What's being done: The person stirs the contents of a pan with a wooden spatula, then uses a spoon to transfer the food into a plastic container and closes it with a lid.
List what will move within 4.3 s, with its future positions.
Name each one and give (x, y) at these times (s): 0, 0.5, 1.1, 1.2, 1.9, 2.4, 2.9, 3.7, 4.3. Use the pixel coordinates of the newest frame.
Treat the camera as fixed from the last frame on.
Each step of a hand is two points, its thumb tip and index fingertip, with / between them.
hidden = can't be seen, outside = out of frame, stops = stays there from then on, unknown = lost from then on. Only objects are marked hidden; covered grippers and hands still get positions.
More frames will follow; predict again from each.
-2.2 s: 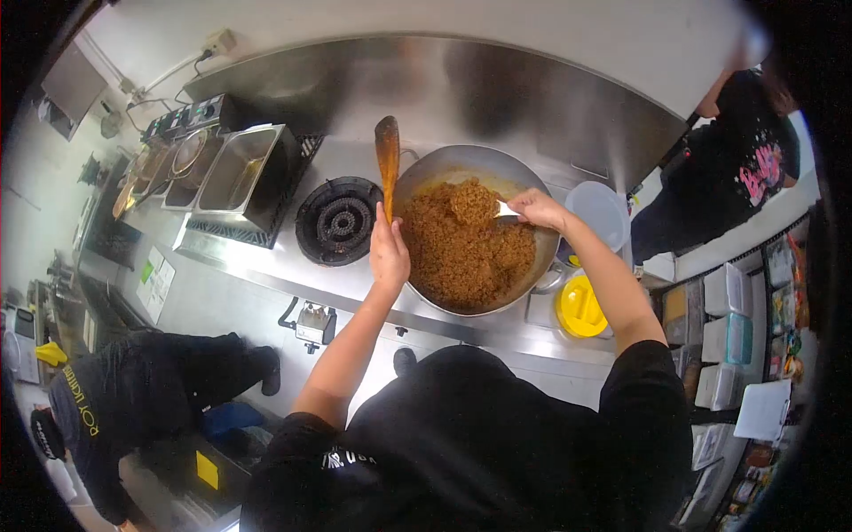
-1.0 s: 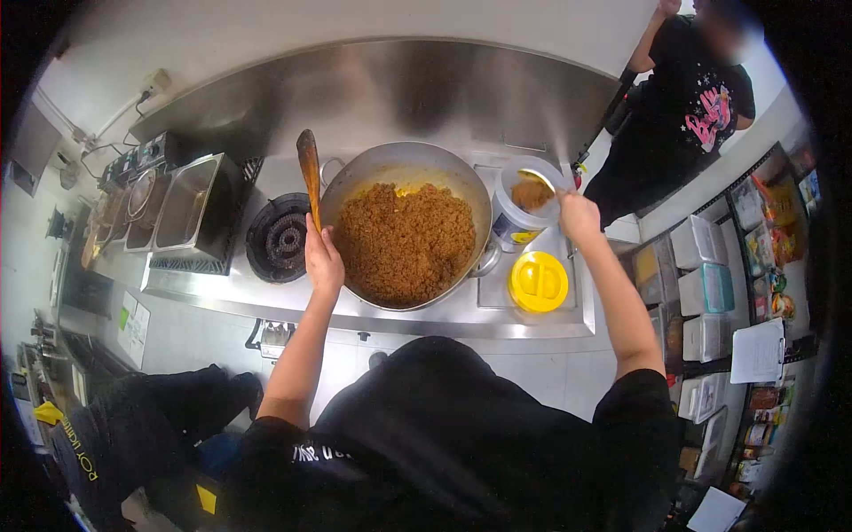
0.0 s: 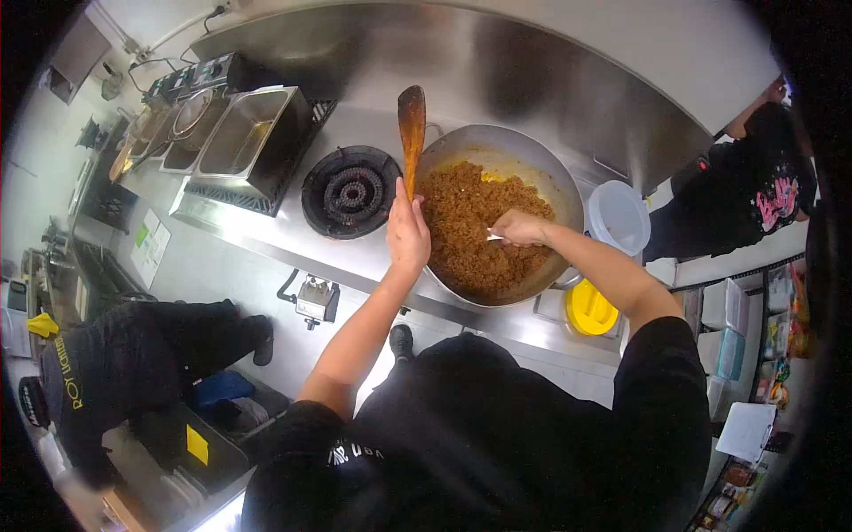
wooden spatula: (411, 149) (416, 150) (418, 150) (417, 151) (418, 150) (455, 55) (433, 96) (406, 151) (399, 155)
white plastic serving spoon: (495, 237) (526, 215) (563, 218) (571, 217) (554, 214) (546, 225) (553, 230) (631, 213) (511, 194)
left hand: (417, 200)/(399, 177) (420, 199)/(402, 176) (422, 200)/(406, 175) (421, 200)/(406, 176) (422, 201)/(406, 177) (459, 109)/(455, 105) (504, 60)/(492, 60) (416, 198)/(406, 183) (406, 206)/(402, 186)
right hand: (493, 229)/(502, 241) (529, 206)/(528, 215) (573, 209)/(569, 218) (581, 210)/(575, 217) (558, 206)/(554, 213) (545, 214)/(546, 226) (557, 221)/(554, 226) (641, 235)/(640, 229) (521, 193)/(522, 195)

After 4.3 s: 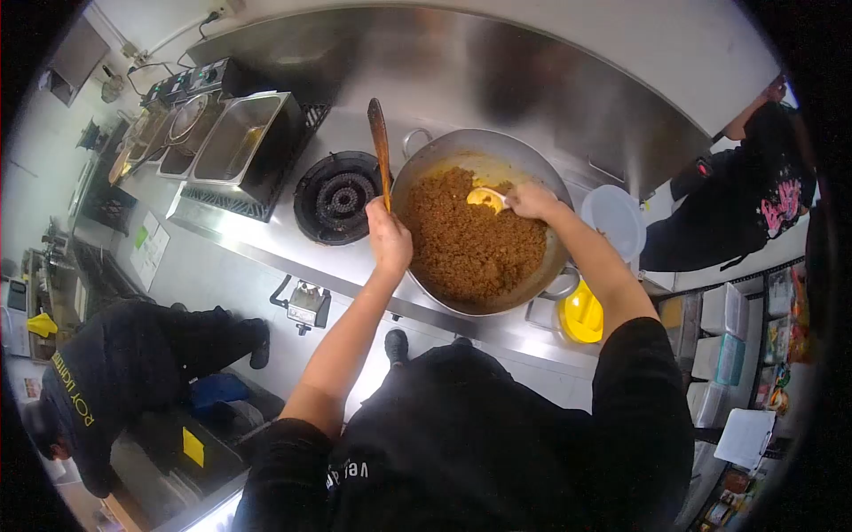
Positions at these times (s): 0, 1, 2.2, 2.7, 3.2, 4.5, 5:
white plastic serving spoon: (502, 199) (534, 223) (636, 220) (629, 196) (490, 172) (535, 226) (551, 227)
right hand: (512, 199)/(513, 201) (532, 214)/(541, 229) (644, 215)/(641, 225) (641, 225)/(642, 222) (498, 161)/(501, 160) (544, 222)/(546, 227) (560, 223)/(561, 231)

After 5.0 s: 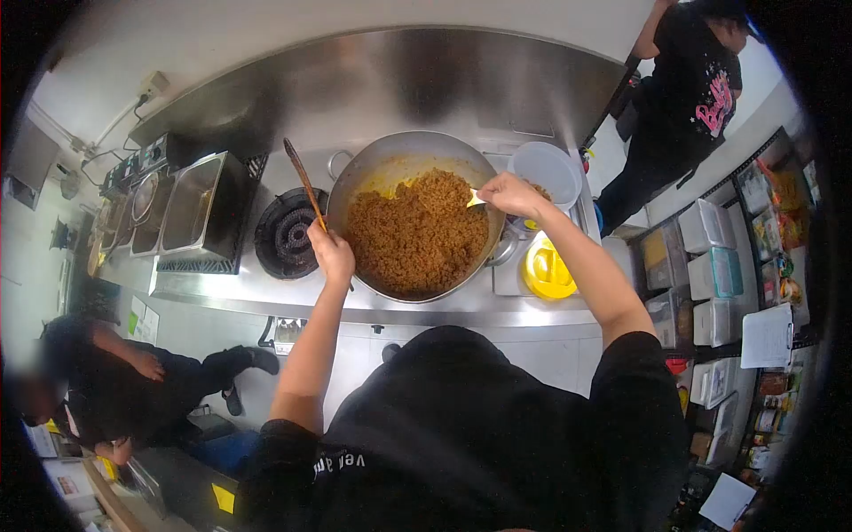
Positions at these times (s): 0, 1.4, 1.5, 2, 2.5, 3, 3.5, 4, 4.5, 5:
white plastic serving spoon: (475, 198) (525, 158) (490, 184) (444, 240) (444, 239) (475, 216) (564, 166) (567, 167) (562, 171) (456, 172)
right hand: (481, 192)/(487, 199) (547, 170)/(546, 163) (504, 187)/(506, 185) (456, 238)/(464, 236) (447, 232)/(456, 236) (481, 210)/(494, 221) (572, 161)/(572, 171) (583, 179)/(581, 179) (574, 170)/(575, 171) (472, 185)/(475, 186)

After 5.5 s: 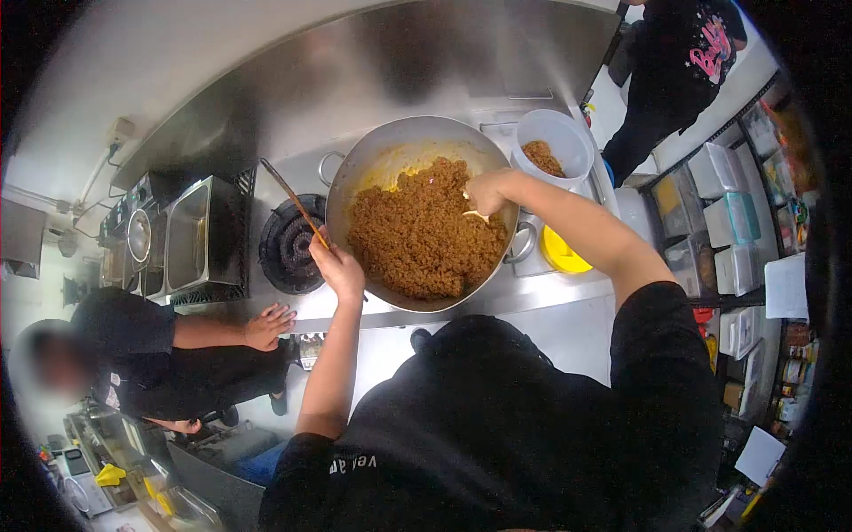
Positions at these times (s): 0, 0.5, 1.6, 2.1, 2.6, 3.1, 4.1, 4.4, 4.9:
wooden spatula: (306, 219) (308, 218) (618, 331) (713, 340) (589, 304) (335, 237) stops
white plastic serving spoon: (477, 213) (476, 223) hidden (508, 179) (556, 156) (599, 138) (564, 147) (568, 167) (463, 147)
left hand: (333, 244)/(320, 228) (333, 244)/(320, 227) (608, 429)/(648, 381) (641, 512)/(661, 481) (594, 396)/(600, 365) (360, 240)/(352, 229) (363, 245)/(352, 232) stops
right hand: (488, 208)/(487, 204) (483, 213)/(487, 216) (520, 166)/(518, 174) (513, 171)/(514, 175) (528, 172)/(522, 171) (605, 145)/(603, 146) (577, 143)/(578, 143) (581, 152)/(581, 152) (488, 147)/(488, 147)

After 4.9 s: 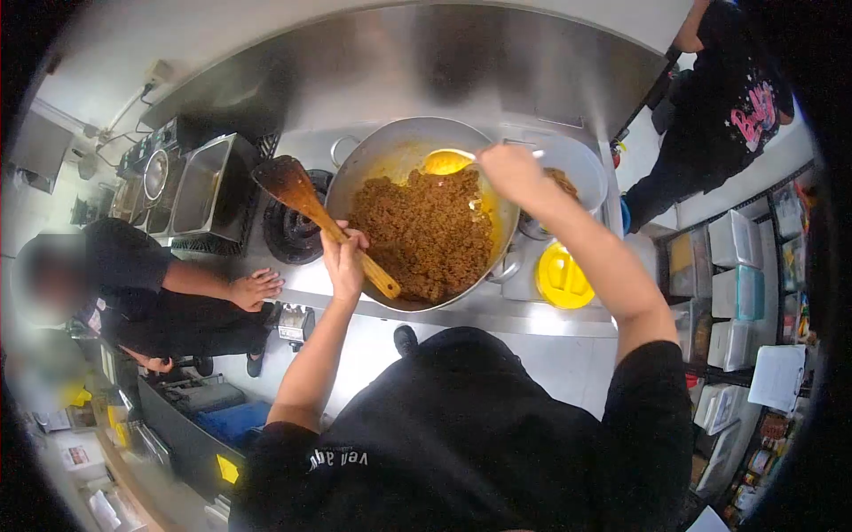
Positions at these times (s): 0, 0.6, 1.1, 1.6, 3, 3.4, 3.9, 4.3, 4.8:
white plastic serving spoon: (471, 157) (453, 218) (465, 225) (468, 204) (599, 170) (593, 183) (568, 162) (573, 196) (497, 174)
right hand: (496, 163)/(496, 162) (466, 215)/(468, 214) (472, 225)/(470, 225) (483, 205)/(476, 202) (606, 182)/(606, 182) (613, 192)/(613, 192) (589, 175)/(588, 176) (593, 187)/(594, 190) (520, 177)/(521, 177)

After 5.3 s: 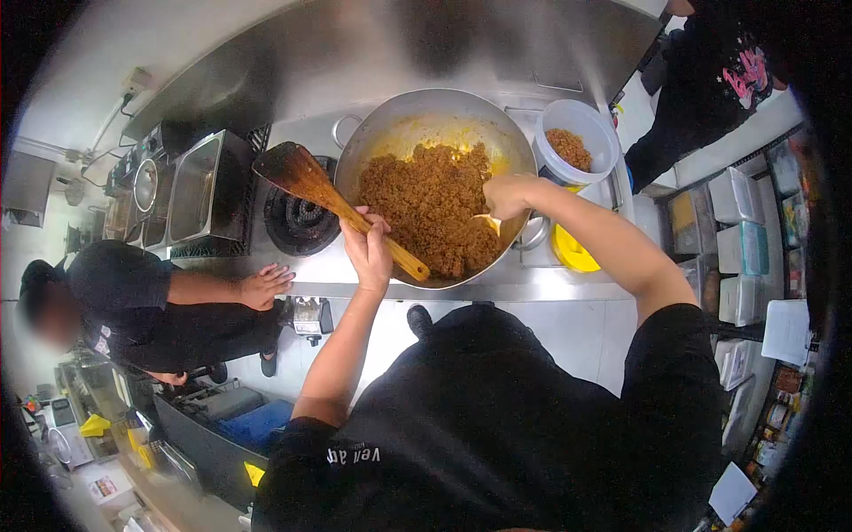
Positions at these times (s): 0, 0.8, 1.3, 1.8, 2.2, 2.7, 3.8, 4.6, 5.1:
wooden spatula: (342, 209) (350, 211) (410, 211) (437, 224) (439, 228) (423, 230) (438, 216) (453, 188) (494, 193)
white plastic serving spoon: (489, 217) (488, 184) (532, 171) (534, 169) (527, 163) (611, 131) (599, 144) (607, 156) (607, 156)
left hand: (376, 220)/(365, 206) (379, 222)/(369, 203) (428, 228)/(424, 199) (454, 237)/(453, 215) (457, 241)/(454, 221) (440, 236)/(435, 217) (456, 225)/(449, 204) (470, 204)/(469, 181) (512, 203)/(506, 182)
right hand: (499, 211)/(503, 204) (502, 181)/(505, 181) (549, 170)/(552, 176) (555, 169)/(551, 172) (551, 163)/(548, 166) (629, 140)/(627, 145) (626, 148)/(625, 150) (592, 243)/(600, 233) (593, 231)/(598, 214)

